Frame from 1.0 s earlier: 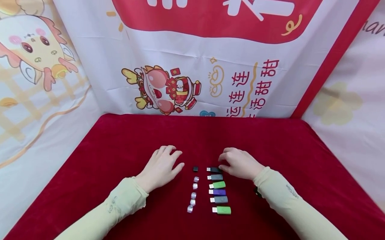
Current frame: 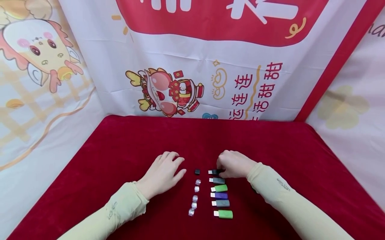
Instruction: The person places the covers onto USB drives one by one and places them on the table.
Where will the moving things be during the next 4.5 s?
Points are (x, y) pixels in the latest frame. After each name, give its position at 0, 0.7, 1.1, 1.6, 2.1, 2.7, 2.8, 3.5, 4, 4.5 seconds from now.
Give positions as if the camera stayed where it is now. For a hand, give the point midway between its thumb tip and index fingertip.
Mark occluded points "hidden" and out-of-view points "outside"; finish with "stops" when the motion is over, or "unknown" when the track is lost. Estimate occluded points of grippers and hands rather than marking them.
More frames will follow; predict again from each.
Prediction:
black USB drive: (215, 172) (216, 170) (216, 166) (222, 157) stops
black USB cap: (197, 172) (197, 172) (197, 172) (197, 172) (197, 172) (198, 172) (198, 172) (197, 172) (191, 166) (199, 153)
left hand: (181, 165) (184, 166) (185, 164) (187, 164) (192, 169) (196, 173) (196, 173) (194, 174) (189, 169) (198, 156)
right hand: (215, 174) (215, 172) (215, 169) (220, 161) stops

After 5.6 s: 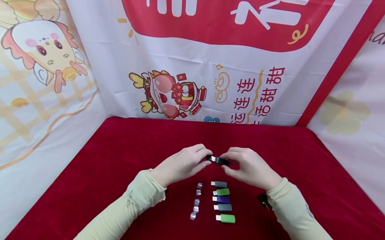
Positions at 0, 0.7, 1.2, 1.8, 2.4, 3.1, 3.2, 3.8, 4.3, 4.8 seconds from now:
left hand: (208, 161) (208, 163) (208, 162) (209, 165) (209, 164) (207, 164) (207, 164) (207, 165) (206, 166) (200, 168)

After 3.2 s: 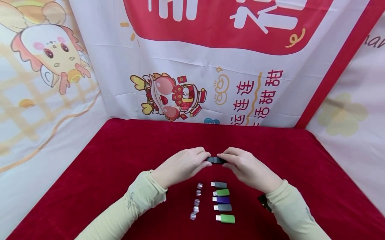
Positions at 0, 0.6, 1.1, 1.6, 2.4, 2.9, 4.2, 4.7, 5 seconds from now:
black USB drive: (219, 160) (218, 161) (217, 161) (216, 164) (217, 173) stops
black USB cap: (211, 159) (210, 160) (210, 161) (210, 164) (212, 173) stops
left hand: (206, 164) (206, 164) (205, 165) (200, 168) (198, 171) (197, 172) stops
right hand: (217, 162) (217, 163) (216, 163) (216, 165) (218, 175) (218, 175) (216, 186) (217, 183) (218, 181)

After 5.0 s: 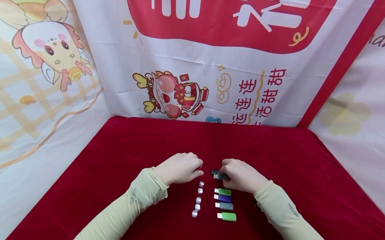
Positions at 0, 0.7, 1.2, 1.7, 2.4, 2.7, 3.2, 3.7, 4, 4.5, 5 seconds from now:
gray USB drive: (221, 177) (228, 165) (229, 164) (228, 164) (228, 164) (226, 166) (222, 169) stops
clear USB cap: (202, 184) (202, 184) (202, 183) (203, 182) (205, 172) (207, 167) (209, 168) (209, 169) stops
left hand: (197, 173) (198, 180) (198, 184) (199, 184) (201, 175) (203, 170) (204, 170) stops
right hand: (220, 180) (225, 168) (225, 167) (225, 167) (224, 167) (223, 169) (219, 173) stops

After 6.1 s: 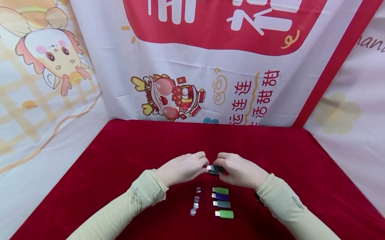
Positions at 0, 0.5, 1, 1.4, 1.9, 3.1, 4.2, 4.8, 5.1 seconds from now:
gray USB drive: (215, 168) (215, 167) (214, 168) (216, 172) (215, 177) stops
clear USB cap: (208, 167) (208, 167) (208, 167) (210, 172) (211, 177) stops
left hand: (204, 169) (203, 168) (203, 169) (200, 172) (196, 174) (194, 175) (195, 179) (193, 182) (192, 182)
right hand: (213, 172) (212, 173) (212, 172) (214, 176) (215, 180) (216, 183) (221, 188) stops

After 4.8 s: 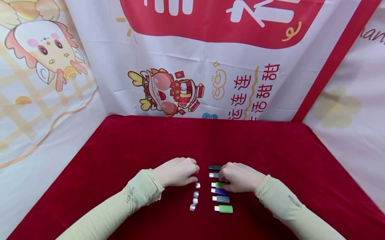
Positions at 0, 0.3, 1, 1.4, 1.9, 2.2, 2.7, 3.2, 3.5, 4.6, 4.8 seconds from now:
green USB drive: (218, 185) (218, 185) (219, 185) (222, 179) (225, 176) (226, 178) (228, 180) (228, 179) stops
left hand: (192, 179) (191, 179) (189, 179) (188, 179) (193, 178) (191, 181) (191, 183) (193, 184) (193, 187) stops
right hand: (220, 186) (219, 186) (220, 188) (222, 183) (225, 180) (227, 182) (229, 183) stops

